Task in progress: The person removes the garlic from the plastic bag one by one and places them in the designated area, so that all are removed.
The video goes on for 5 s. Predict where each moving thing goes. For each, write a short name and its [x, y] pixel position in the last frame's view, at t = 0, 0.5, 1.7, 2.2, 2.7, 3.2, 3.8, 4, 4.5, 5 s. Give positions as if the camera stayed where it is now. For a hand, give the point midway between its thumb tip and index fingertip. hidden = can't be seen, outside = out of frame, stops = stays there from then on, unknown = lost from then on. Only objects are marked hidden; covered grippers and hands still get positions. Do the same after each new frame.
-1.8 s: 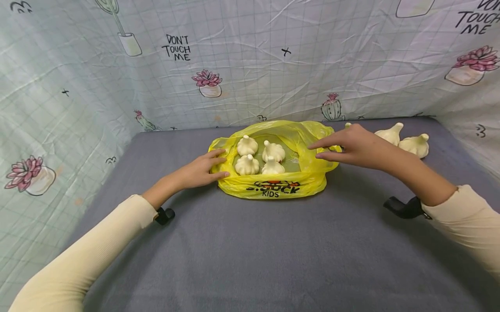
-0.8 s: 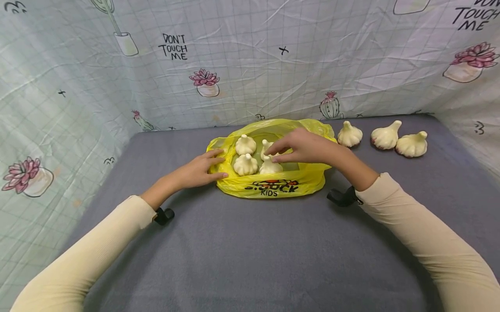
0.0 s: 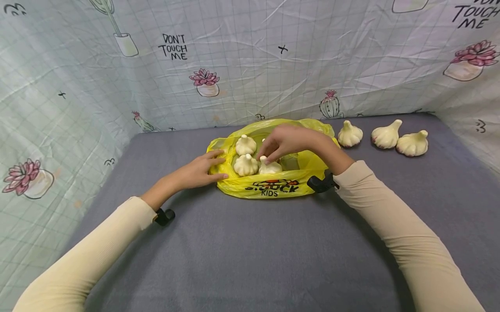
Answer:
white garlic bulb: [270, 168] [270, 166] [291, 159] [306, 158] [327, 155] [349, 157] [358, 156] [360, 156] [366, 155] [366, 155]
right hand: [261, 163] [263, 161] [290, 150] [307, 149] [327, 147] [351, 148] [362, 148] [363, 147] [368, 146] [368, 147]

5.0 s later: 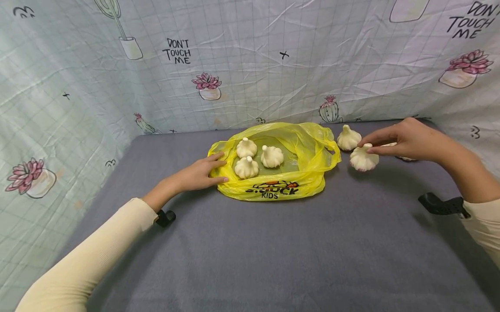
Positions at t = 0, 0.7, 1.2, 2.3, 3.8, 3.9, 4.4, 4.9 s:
right hand: [366, 151] [361, 150] [357, 151] [347, 143] [289, 147] [284, 146] [271, 144] [264, 147]

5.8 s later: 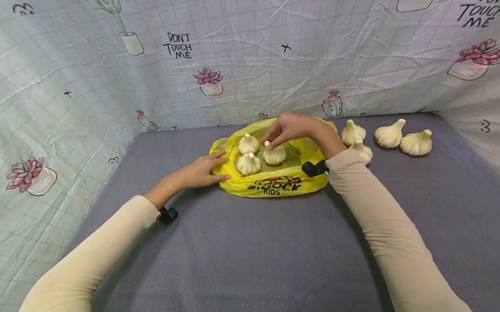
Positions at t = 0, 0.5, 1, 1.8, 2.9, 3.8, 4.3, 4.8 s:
white garlic bulb: [274, 154] [273, 155] [275, 149] [299, 138] [339, 144] [363, 133] [376, 135] [390, 139]
right hand: [265, 147] [264, 148] [269, 142] [294, 129] [333, 136] [368, 123] [380, 126] [393, 129]

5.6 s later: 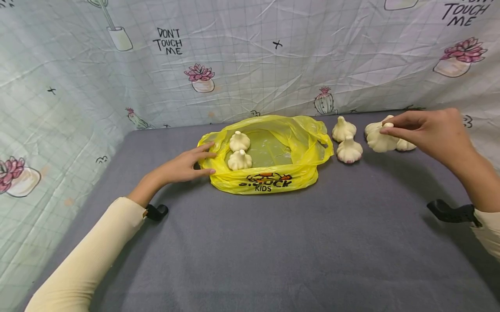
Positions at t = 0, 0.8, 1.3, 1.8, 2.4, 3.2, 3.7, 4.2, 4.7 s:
white garlic bulb: [383, 139] [385, 145] [382, 149] [383, 149] stops
right hand: [386, 127] [385, 138] [380, 142] [382, 140] [383, 141] [376, 132] [352, 141] [323, 145] [296, 148]

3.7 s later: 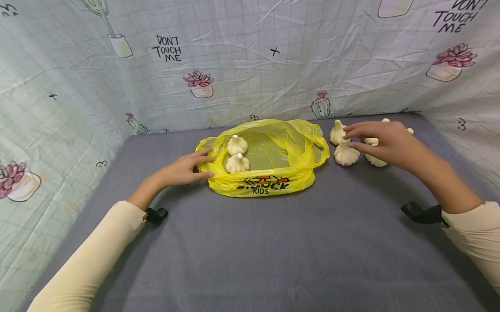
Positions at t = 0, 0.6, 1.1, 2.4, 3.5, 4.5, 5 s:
white garlic bulb: [237, 146] [237, 146] [237, 146] [237, 146] [236, 145] [272, 142] [308, 147]
right hand: [348, 144] [320, 148] [293, 152] [239, 141] [230, 140] [266, 137] [304, 141]

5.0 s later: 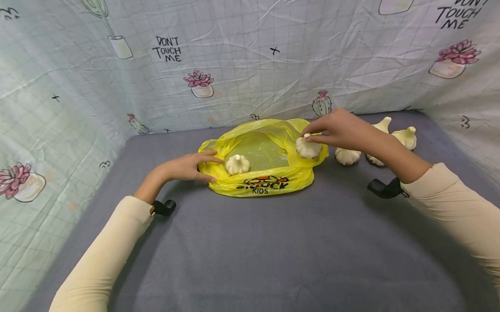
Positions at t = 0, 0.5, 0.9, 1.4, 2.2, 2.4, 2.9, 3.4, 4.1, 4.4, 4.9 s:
white garlic bulb: [309, 146] [322, 145] [324, 142] [334, 143] [346, 140] [351, 136] [365, 135] [383, 137] [413, 142] [419, 144] [423, 145]
right hand: [304, 140] [319, 138] [324, 135] [333, 136] [348, 132] [352, 128] [367, 125] [387, 127] [418, 130] [425, 129] [429, 130]

